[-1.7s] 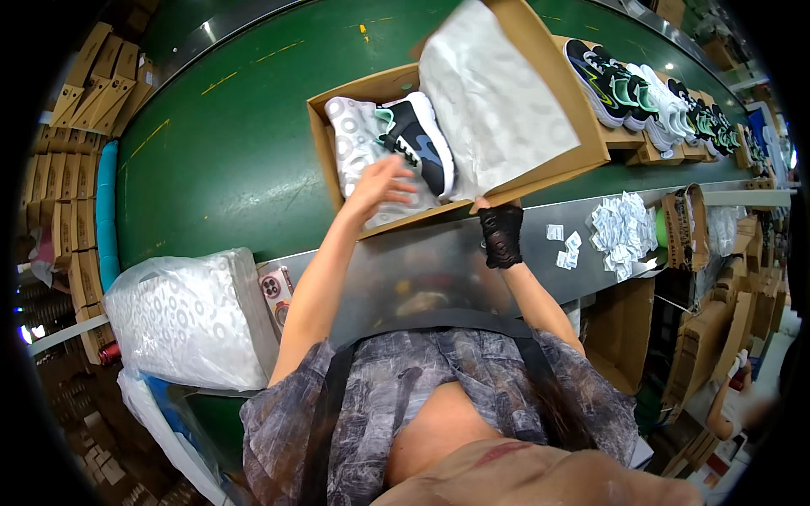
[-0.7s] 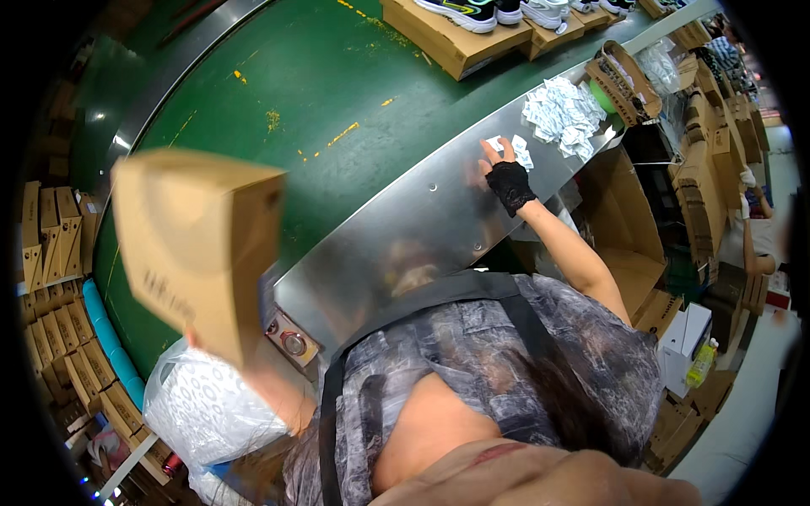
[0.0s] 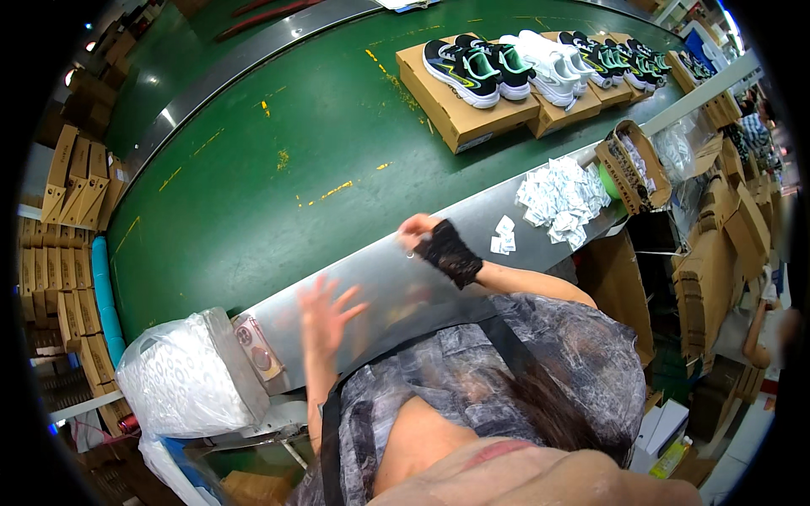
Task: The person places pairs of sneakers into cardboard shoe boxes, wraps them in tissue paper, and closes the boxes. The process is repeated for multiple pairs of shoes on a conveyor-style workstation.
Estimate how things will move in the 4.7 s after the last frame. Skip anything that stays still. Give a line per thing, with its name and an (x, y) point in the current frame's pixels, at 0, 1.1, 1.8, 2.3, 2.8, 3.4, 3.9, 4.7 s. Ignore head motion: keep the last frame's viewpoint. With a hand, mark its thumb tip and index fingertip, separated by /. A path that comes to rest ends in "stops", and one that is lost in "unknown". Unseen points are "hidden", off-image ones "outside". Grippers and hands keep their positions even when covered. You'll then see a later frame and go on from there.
cardboard shoe box: (464, 104) (464, 104) (386, 146) (388, 160) stops
black and mint sneaker: (500, 66) (412, 234) (410, 253) stops
patterned tissue paper sheet: hidden hidden hidden hidden (178, 382) (182, 388) (190, 389) (252, 240)
small white desiccant packet: (411, 250) (379, 218) (358, 198) (321, 242) (321, 242) (321, 242) (321, 242) hidden
left hand: (300, 291)/(326, 275) (385, 216)/(385, 220) (364, 197)/(362, 188) (305, 238)/(292, 226) (206, 372)/(201, 377) (196, 376)/(200, 378) (207, 361)/(210, 367) (296, 169)/(276, 151)
right hand: (402, 241)/(403, 232) (429, 213)/(426, 197) (435, 204)/(441, 142) (501, 210)/(497, 216) (484, 226)/(489, 217) (492, 234)/(493, 227) (485, 234)/(486, 229) (363, 148)/(377, 131)

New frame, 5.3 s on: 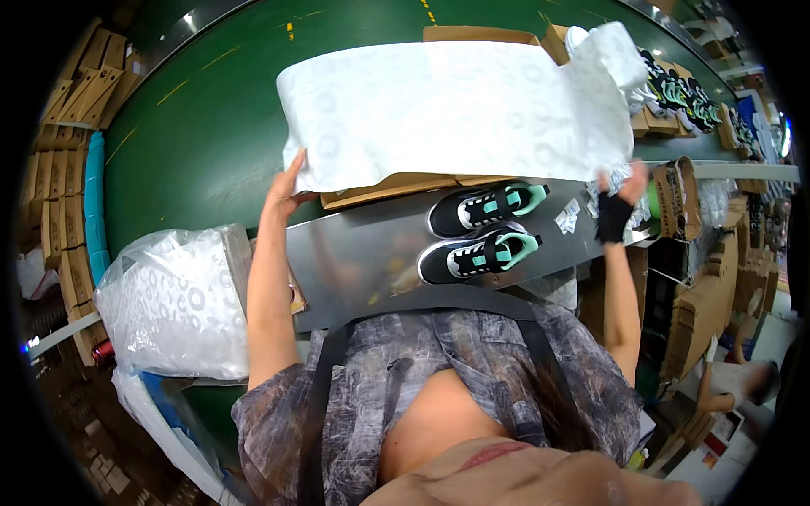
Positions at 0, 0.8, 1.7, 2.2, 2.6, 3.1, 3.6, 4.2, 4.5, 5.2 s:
cardboard shoe box: (424, 181) (424, 181) (424, 181) (424, 181) (365, 107) (382, 128) (229, 179) hidden hidden hidden
black and mint sneaker: (478, 256) (387, 106) hidden hidden hidden hidden hidden hidden hidden hidden
black and mint sneaker: (486, 209) (486, 209) (454, 219) (360, 115) hidden hidden hidden hidden hidden hidden
patterned tissue paper sheet: (456, 114) (465, 97) (407, 111) (407, 111) (407, 111) hidden hidden hidden hidden hidden
small white desiccant packet: hidden hidden hidden hidden hidden hidden (564, 207) (518, 215) (489, 221) (415, 208)
left hand: (304, 150)/(310, 161) (331, 142)/(332, 135) (420, 238)/(417, 199) (358, 123)/(366, 128) (289, 153)/(302, 149) (311, 153)/(333, 150) (213, 262)/(224, 240) (255, 248)/(245, 237) (504, 226)/(502, 222) (425, 204)/(426, 214)
right hand: (592, 181)/(621, 175) (397, 122)/(396, 113) (467, 244)/(482, 236) (459, 206)/(464, 201) (438, 173)/(437, 145) (426, 184)/(412, 160) (544, 215)/(556, 200) (570, 205)/(565, 206) (528, 231)/(530, 211) (566, 189)/(575, 180)

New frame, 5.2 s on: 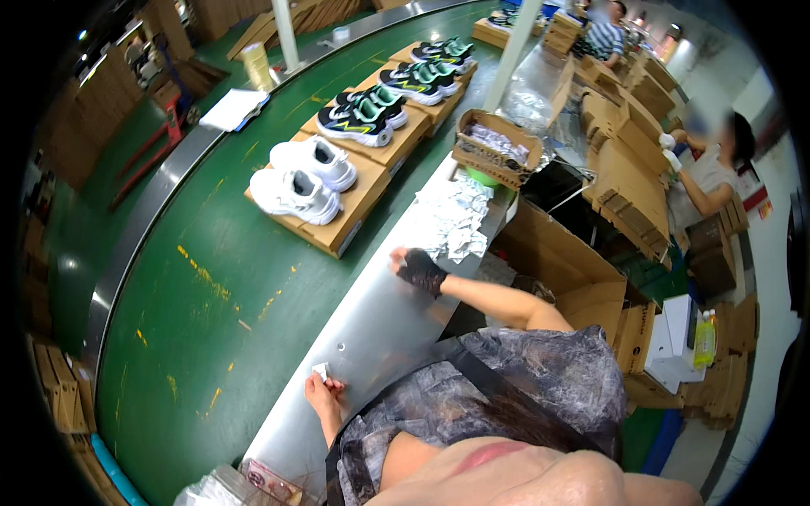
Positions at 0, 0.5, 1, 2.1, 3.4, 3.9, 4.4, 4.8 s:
cardboard shoe box: (321, 202) (321, 202) (321, 202) (273, 283) (293, 255) stops
white sneaker: (294, 197) (286, 204) (339, 377) (364, 387) stops
white sneaker: (314, 163) (303, 168) (322, 335) (335, 359) stops
small white desiccant packet: (321, 372) (332, 371) (262, 338) (294, 343) (309, 318) stops
left hand: (314, 371)/(322, 376) (316, 372)/(325, 375) (258, 342)/(261, 341) (282, 350)/(282, 358) (233, 503)/outside (236, 505)/outside (241, 505)/outside outside
right hand: (388, 268)/(390, 254) (317, 216)/(309, 193) (386, 351)/(373, 344) (356, 263)/(358, 254) (406, 293)/(409, 279) (408, 291)/(411, 277) (411, 289)/(412, 275) (410, 284)/(412, 272)

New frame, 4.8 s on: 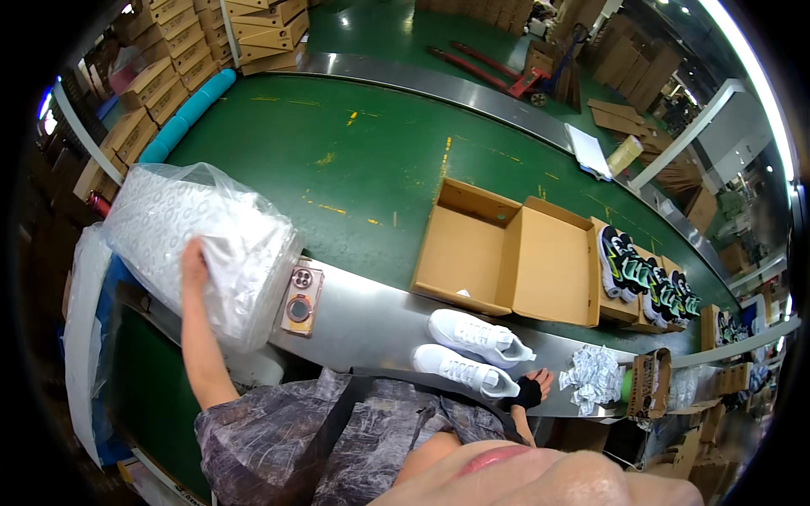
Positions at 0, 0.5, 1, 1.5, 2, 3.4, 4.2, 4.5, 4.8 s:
white sneaker: (464, 371) (464, 371) (464, 371) (464, 371) (464, 371) (455, 241) hidden hidden hidden
white sneaker: (478, 338) (478, 338) (478, 338) (478, 338) (478, 338) (478, 338) (474, 338) (440, 330) (395, 240)
patterned tissue paper sheet: (209, 247) (326, 214) (478, 219) (515, 251) (498, 263) (496, 242) (484, 242) (479, 217) (479, 217)
patterned tissue paper sheet: hidden hidden (415, 280) (309, 277) (271, 170) (360, 162) stops
left hand: (203, 235)/(208, 232) (429, 150)/(438, 160) (482, 231)/(485, 187) (320, 238)/(301, 215) (173, 172)/(166, 181) (370, 216)/(370, 209) (433, 282)/(426, 264) (426, 312)/(435, 282) (386, 250)/(390, 239)
right hand: (537, 374)/(548, 370) (456, 313)/(486, 271) (578, 257)/(585, 259) (642, 320)/(641, 327) (624, 329)/(619, 333) (486, 267)/(487, 275) (514, 358)/(519, 352) (459, 358)/(466, 361) (455, 306)/(462, 298)

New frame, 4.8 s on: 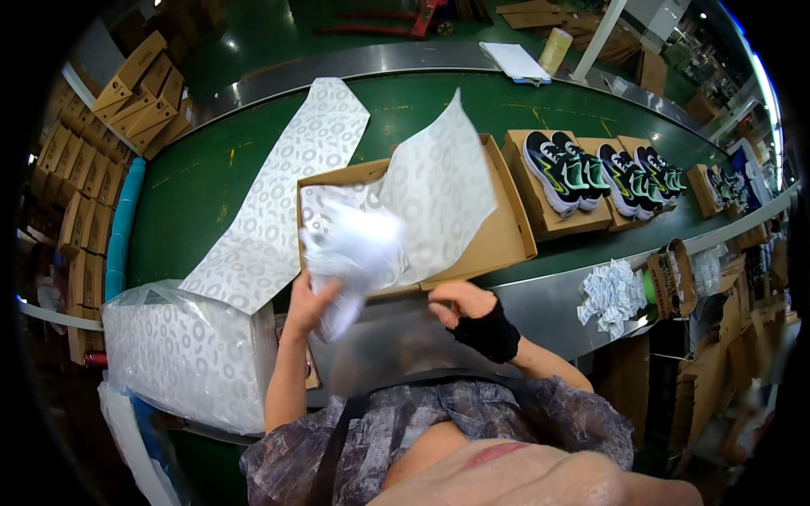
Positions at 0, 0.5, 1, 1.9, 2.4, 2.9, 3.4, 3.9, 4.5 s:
cardboard shoe box: (411, 221) (442, 203) (407, 220) (200, 472) (287, 497) hidden hidden hidden hidden
patterned tissue paper sheet: (278, 190) (278, 190) (278, 190) (278, 190) (278, 190) (278, 190) (278, 190) (260, 207) (365, 199)
cardboard shoe box: (557, 202) (557, 202) (557, 202) (557, 202) (557, 202) (554, 195) (488, 214) (477, 213) (477, 213)
black and mint sneaker: (549, 172) (549, 172) (549, 172) (541, 173) (478, 350) (465, 352) stops
black and mint sneaker: (580, 170) (580, 170) (580, 170) (571, 166) (482, 314) stops
left hand: (342, 284)/(342, 266) (375, 238)/(386, 236) (352, 228)/(361, 234) (229, 476)/(228, 454) (456, 291)/(443, 280) (506, 251)/(498, 232) (404, 266)/(387, 246) (237, 284)/(235, 281) (409, 180)/(433, 182)
right hand: (433, 313)/(438, 301) (461, 273)/(469, 260) (451, 272)/(439, 253) (546, 204)/(553, 188) (518, 324)/(512, 307) (539, 251)/(546, 215) (576, 235)/(589, 221) (466, 277)/(461, 249) (410, 314)/(430, 256)

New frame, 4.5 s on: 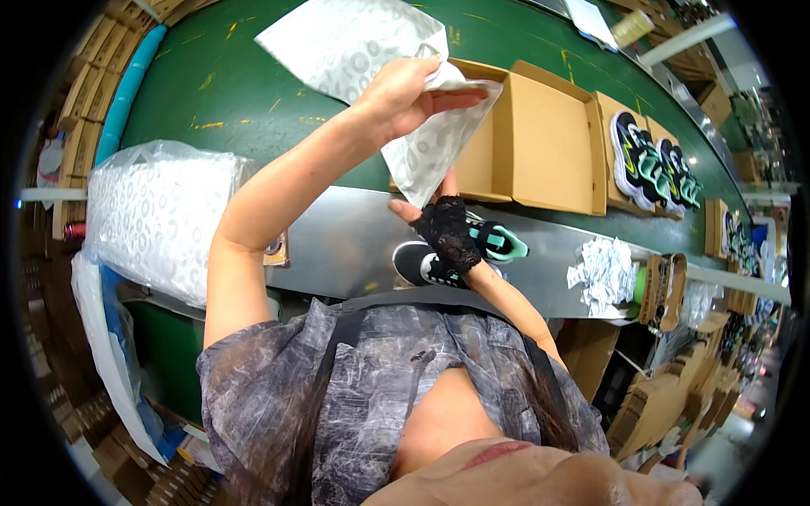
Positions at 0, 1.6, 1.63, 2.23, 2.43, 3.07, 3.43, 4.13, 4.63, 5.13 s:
patterned tissue paper sheet: (386, 76) (448, 136) (448, 136) (499, 84) (495, 91) (501, 118) (516, 134) (479, 91) (455, 105) (467, 122)
patterned tissue paper sheet: hidden hidden hidden (387, 136) (215, 117) (184, 223) stops
black and mint sneaker: (430, 264) (430, 264) (430, 264) (430, 264) (430, 264) (430, 264) (442, 270) (550, 125) (375, 116) hidden
left hand: (441, 58)/(467, 71) (557, 153)/(550, 159) (555, 148)/(550, 157) (427, 162)/(403, 163) (200, 155)/(192, 157) (311, 111)/(316, 146) (355, 127)/(361, 130) (337, 38)/(340, 39) (342, 121)/(335, 113) (395, 160)/(398, 133)
right hand: (399, 204)/(439, 152) (633, 155)/(619, 142) (632, 154)/(616, 140) (615, 133)/(623, 131) (651, 165)/(659, 169) (647, 213)/(644, 222) (473, 293)/(474, 283) (561, 132)/(554, 130) (376, 136)/(383, 125) (536, 191)/(548, 189)

